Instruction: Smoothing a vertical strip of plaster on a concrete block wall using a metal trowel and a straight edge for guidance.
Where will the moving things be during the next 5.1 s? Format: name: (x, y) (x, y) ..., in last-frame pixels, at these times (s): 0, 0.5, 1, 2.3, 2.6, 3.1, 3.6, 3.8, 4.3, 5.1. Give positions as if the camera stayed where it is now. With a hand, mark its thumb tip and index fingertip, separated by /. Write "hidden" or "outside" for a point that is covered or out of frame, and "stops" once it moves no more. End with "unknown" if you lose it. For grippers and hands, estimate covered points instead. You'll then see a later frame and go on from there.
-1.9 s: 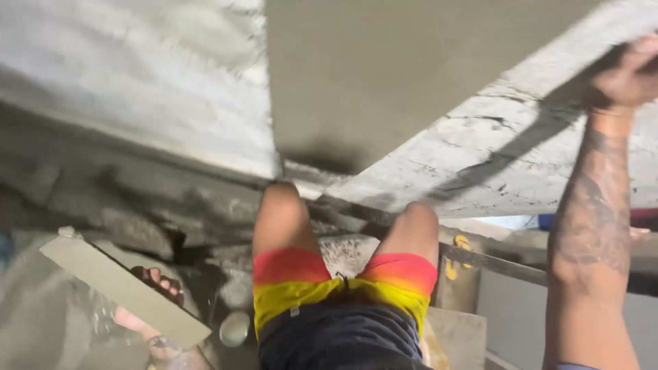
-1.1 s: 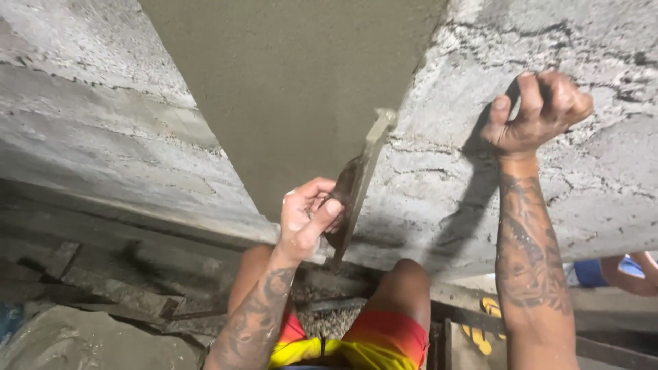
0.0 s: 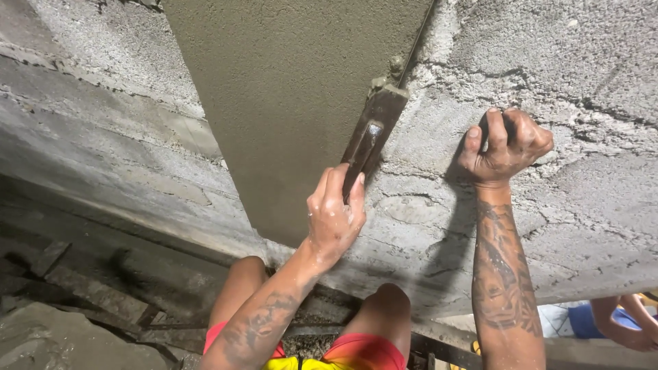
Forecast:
long dark brown plastering trowel (float): (366, 150) (363, 144) (381, 118) (269, 96) (274, 86) (302, 89) (326, 128) (326, 139) (379, 87) (367, 126)
left hand: (356, 176)/(353, 167) (356, 170)/(355, 164) (368, 154)/(368, 154) (275, 76)/(251, 87) (288, 63)/(264, 74) (292, 87)/(276, 86) (316, 140)/(305, 144) (319, 158)/(304, 167) (369, 127)/(365, 128) (366, 150)/(363, 157)

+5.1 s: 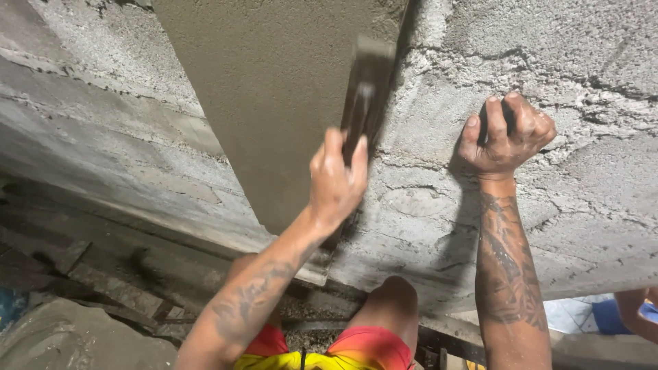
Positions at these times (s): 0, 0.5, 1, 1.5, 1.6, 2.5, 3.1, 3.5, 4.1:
long dark brown plastering trowel (float): (360, 115) (371, 68) (366, 97) (368, 44) (358, 117) (360, 71) (375, 48) (325, 41) (352, 98)
left hand: (359, 139)/(357, 147) (366, 110)/(364, 114) (366, 121)/(356, 127) (373, 90)/(346, 68) (363, 142)/(350, 128) (358, 110)/(350, 110) (373, 72)/(361, 68) (337, 55)/(315, 52) (350, 121)/(345, 122)

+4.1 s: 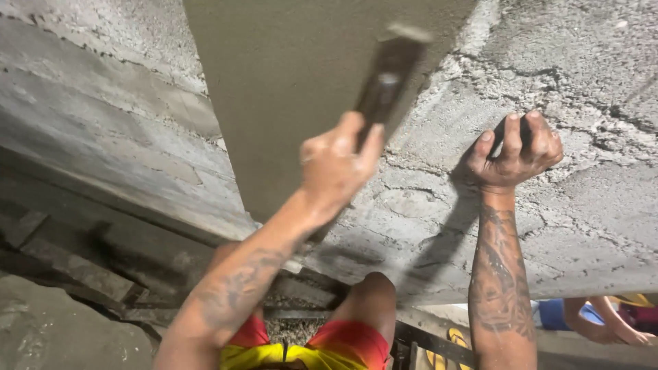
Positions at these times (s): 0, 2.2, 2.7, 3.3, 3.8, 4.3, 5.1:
long dark brown plastering trowel (float): (379, 101) outside (65, 313) (324, 144) (387, 128) (390, 118) (422, 194)
left hand: (376, 124)/(367, 125) outside (51, 315)/(61, 308) (310, 176)/(304, 161) (379, 157)/(375, 145) (379, 151)/(377, 141) (407, 227)/(406, 203)

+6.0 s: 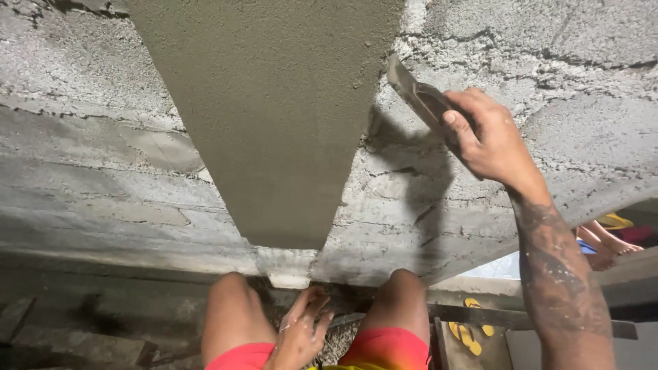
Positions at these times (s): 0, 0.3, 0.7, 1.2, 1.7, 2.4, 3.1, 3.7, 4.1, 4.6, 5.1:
long dark brown plastering trowel (float): (437, 109) (470, 95) (496, 93) (487, 101) (394, 75) (385, 81) (364, 141) (367, 142) (391, 135) (193, 273) outside
left hand: (329, 311)/(332, 295) (321, 314)/(323, 311) (316, 323)/(312, 322) (314, 325)/(312, 327) (313, 323)/(311, 330) (312, 323)/(311, 328) (311, 323)/(309, 329) (308, 325)/(305, 332) (309, 320)/(306, 311) (214, 310)/(190, 297) outside
right hand: (448, 114)/(443, 96) (464, 102)/(465, 74) (475, 83)/(477, 71) (465, 98)/(463, 80) (406, 72)/(402, 60) (386, 79)/(381, 75) (366, 138)/(369, 125) (370, 134)/(364, 124) (398, 127)/(413, 118) (192, 283)/(209, 278) (211, 271)/(203, 263)

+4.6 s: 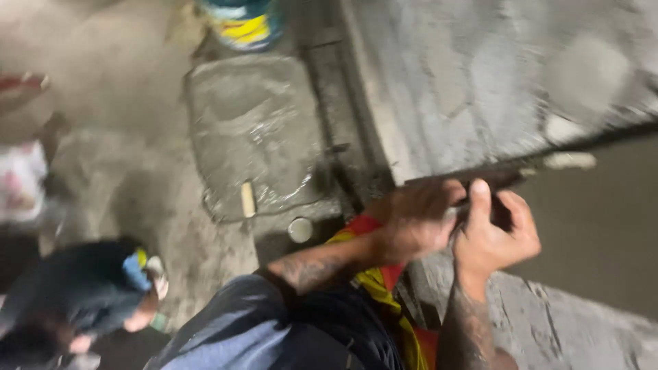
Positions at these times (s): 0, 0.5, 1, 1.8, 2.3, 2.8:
long dark brown plastering trowel (float): (488, 177) (263, 193) (262, 178) (251, 151) (268, 181) (285, 183)
left hand: (459, 215)/(463, 188) (262, 185)/(266, 185) (258, 183)/(263, 182) (258, 157)/(264, 160) (276, 203)/(269, 187) (308, 209)/(297, 184)
right hand: (479, 182)/(491, 194) (478, 182)/(482, 170) (482, 232)/(496, 223) (436, 213)/(432, 203) (278, 169)/(273, 158) (291, 160)/(269, 159)

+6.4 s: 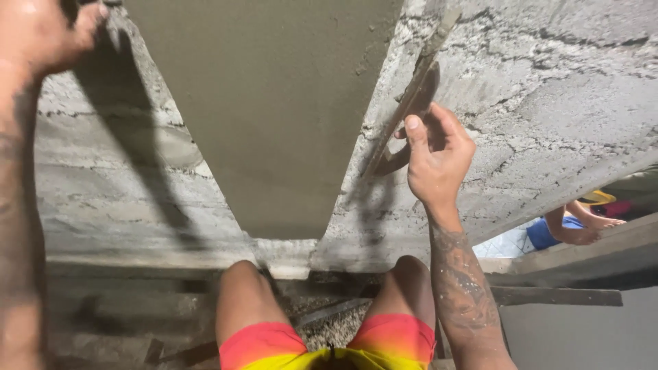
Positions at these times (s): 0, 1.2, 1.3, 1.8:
long dark brown plastering trowel (float): (412, 95) (363, 112) (368, 128) (342, 179)
right hand: (410, 118)/(413, 102) (358, 121)/(367, 124) (362, 140)/(372, 141) (351, 218)/(348, 185)

